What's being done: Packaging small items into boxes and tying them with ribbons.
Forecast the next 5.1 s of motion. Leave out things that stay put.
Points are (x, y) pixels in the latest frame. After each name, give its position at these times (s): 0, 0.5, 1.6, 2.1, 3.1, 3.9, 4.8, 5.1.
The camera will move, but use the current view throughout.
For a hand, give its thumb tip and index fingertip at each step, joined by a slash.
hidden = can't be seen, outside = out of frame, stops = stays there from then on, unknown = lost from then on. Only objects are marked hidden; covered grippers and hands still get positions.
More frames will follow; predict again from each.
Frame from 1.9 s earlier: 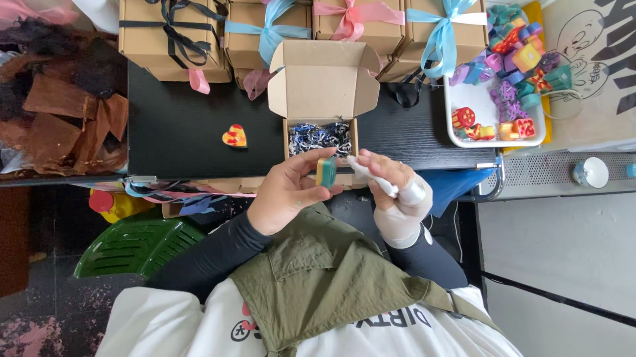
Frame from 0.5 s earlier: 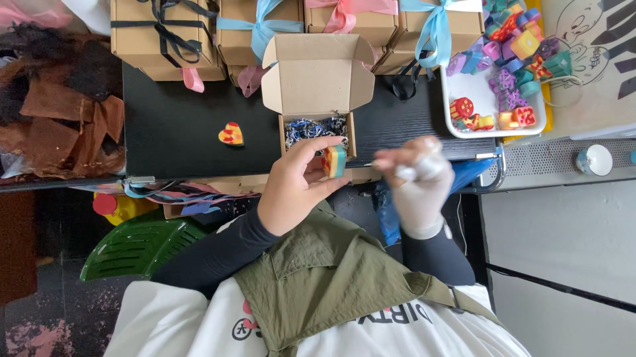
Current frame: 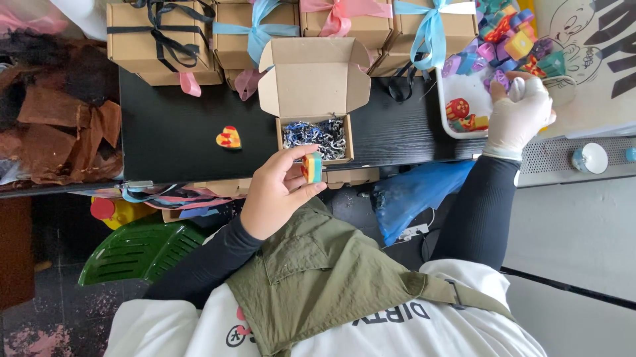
square yellow, red and teal soap: (313, 168) (324, 177) (293, 176) (187, 132) (197, 136) stops
teal heart soap: hidden hidden hidden hidden (518, 78) (320, 193) (312, 201) (299, 198)
white wipe: (517, 89) (348, 151) (325, 199) hidden hidden (360, 193) (335, 205) (322, 232)
left hand: (321, 187)/(317, 148) (329, 194)/(326, 158) (304, 200)/(294, 157) (209, 139)/(175, 113) (217, 151)/(179, 111) (326, 211)/(329, 164) (324, 214)/(325, 169) (313, 214)/(309, 168)
right hand: (499, 82)/(508, 78) (342, 151)/(343, 134) (336, 201)/(334, 204) (495, 110)/(498, 127) (525, 81)/(528, 92) (340, 200)/(344, 192) (320, 202)/(320, 187) (316, 225)/(314, 224)

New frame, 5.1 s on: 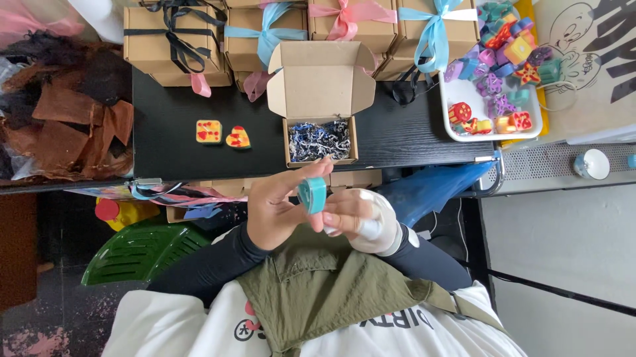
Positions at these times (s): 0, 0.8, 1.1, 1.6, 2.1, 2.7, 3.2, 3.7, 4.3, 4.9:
teal heart soap: (313, 194) (333, 208) (280, 185) (223, 172) (234, 160) stops
white wipe: (334, 229) (348, 226) (349, 182) (488, 92) (475, 92) stops
open cardboard box with shredded paper: (320, 119) (320, 119) (320, 119) (320, 119) (320, 119) (323, 113) (320, 112) (321, 109) stops
left hand: (326, 211)/(323, 166) (331, 229)/(343, 188) (297, 206)/(288, 165) (235, 176)/(216, 160) (248, 167)/(230, 148) (34, 82)/(8, 75) outside/(6, 79) outside (35, 100)/(18, 84) outside
right hand: (327, 223)/(326, 221) (348, 213)/(318, 199) (350, 188)/(348, 155) (488, 94)/(494, 86) (400, 136)/(404, 126) (329, 161)/(336, 143) (332, 157)/(333, 142) (337, 152)/(339, 139) (339, 149)/(341, 137) (340, 147)/(342, 134)

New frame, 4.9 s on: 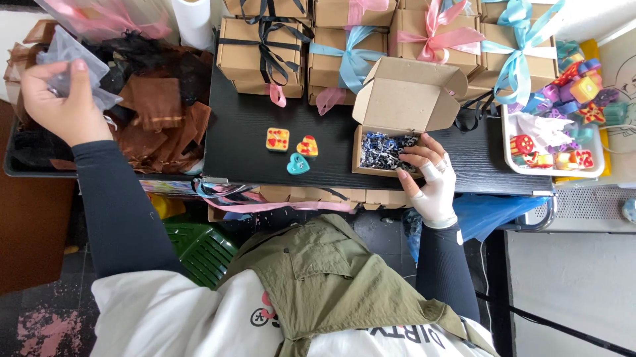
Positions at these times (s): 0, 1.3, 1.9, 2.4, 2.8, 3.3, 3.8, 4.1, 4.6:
square yellow, red and teal soap: (277, 140) (277, 140) (277, 140) (277, 140) (277, 140) (277, 140) (271, 134) (318, 144) (358, 204)
open cardboard box with shredded paper: (393, 129) (396, 128) (404, 141) stops
black organza bag: hidden (156, 49) (339, 173) (373, 193) (355, 223) (303, 199) (263, 195) (273, 193) (328, 199)
pale gray organza bag: (78, 67) (140, 57) (293, 182) (315, 194) hidden hidden hidden hidden hidden
left hand: (77, 66)/(64, 65) (141, 50)/(138, 41) (304, 165)/(295, 166) (308, 161)/(318, 151) (338, 201)/(346, 203) (329, 221)/(317, 209) (275, 198)/(268, 190) (283, 192)/(276, 184) (324, 197)/(329, 186)
right hand: (398, 169)/(403, 158) (402, 170)/(405, 159) (365, 203)/(374, 183) (383, 209)/(400, 204) (381, 231)/(398, 220) (319, 169)/(321, 158) (270, 148)/(273, 122) (314, 164)/(307, 114) (349, 230)/(367, 194)

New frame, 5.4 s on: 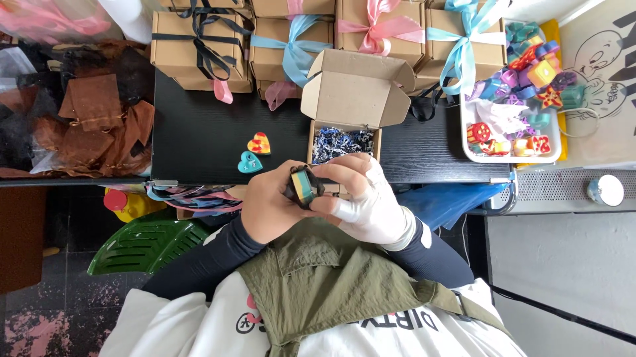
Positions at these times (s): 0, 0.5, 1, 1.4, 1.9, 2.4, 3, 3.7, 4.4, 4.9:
square yellow, red and teal soap: (302, 185) (322, 203) (333, 234) (335, 231) (356, 210) (359, 199) (366, 155) stops
teal heart soap: (248, 163) (248, 163) (248, 163) (248, 163) (248, 163) (248, 163) (248, 163) (248, 163) (265, 176) (363, 190)
black organza bag: (304, 187) (322, 202) (334, 220) (339, 225) (357, 206) (362, 191) (371, 148) stops
left hand: (327, 211)/(312, 176) (330, 236)/(329, 200) (323, 232)/(340, 211) (307, 203)/(337, 207) (324, 192)/(342, 222) (350, 203)/(350, 198) (330, 161)/(328, 160) (307, 164)/(290, 138) (278, 187)/(253, 167) (348, 213)/(334, 144)
right hand: (313, 220)/(314, 205) (322, 230)/(335, 213) (349, 234)/(359, 220) (361, 248)/(378, 238) (412, 206)/(421, 203) (360, 194)/(361, 167) (363, 144)/(372, 131) (371, 154)/(389, 134) (370, 174)/(375, 170) (364, 210)/(348, 168)

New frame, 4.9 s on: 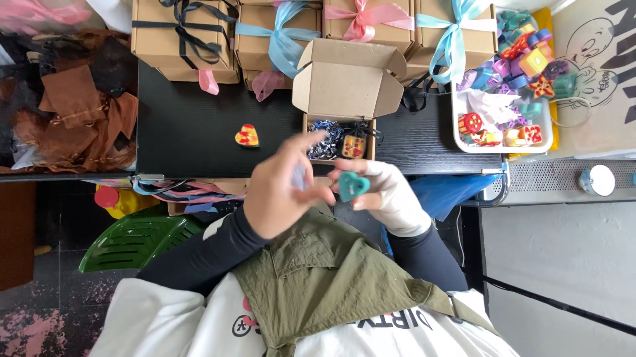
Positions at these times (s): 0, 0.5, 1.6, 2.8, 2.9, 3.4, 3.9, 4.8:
teal heart soap: (352, 185) (347, 204) (393, 235) (378, 237) (391, 233) (353, 198) (327, 190) (331, 212)
pale gray organza bag: (299, 177) (313, 161) (333, 186) (336, 213) (340, 204) (328, 192) (322, 192) (334, 207)
left hand: (339, 209)/(324, 138) (318, 151)/(310, 121) (305, 172)/(310, 171) (335, 255)/(352, 227) (339, 237)/(354, 214) (313, 190)/(323, 168) (331, 205)/(332, 183) (329, 203)/(315, 200)
right hand: (355, 205)/(340, 163) (334, 232)/(328, 194) (396, 259)/(379, 227) (375, 252)/(354, 233) (382, 251)/(372, 231) (339, 224)/(358, 185) (328, 224)/(336, 204) (359, 207)/(362, 200)

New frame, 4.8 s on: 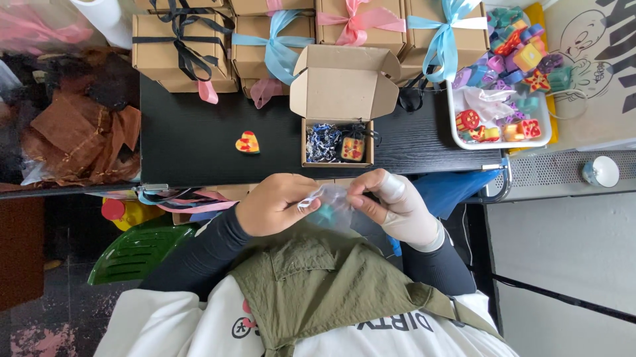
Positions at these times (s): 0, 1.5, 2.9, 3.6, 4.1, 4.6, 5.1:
teal heart soap: (324, 213) (339, 211) (322, 155) (315, 151) stops
yellow and red heart soap: (247, 143) (247, 143) (247, 143) (247, 143) (250, 129) (290, 167) (330, 185)
pale gray organza bag: (328, 208) (340, 208) (325, 147) (312, 142) (312, 138) (319, 140) (319, 140)
left hand: (322, 204)/(309, 202) (327, 193)/(340, 186) (319, 169)/(310, 168) (267, 162)/(232, 120) (271, 147)/(249, 113) (299, 180)/(298, 144) (325, 209)/(328, 153)
right hand: (353, 207)/(355, 200) (388, 184)/(395, 174) (327, 155)/(338, 147) (310, 179)/(307, 142) (306, 179)/(308, 145) (342, 164)/(331, 155) (347, 192)/(324, 172)

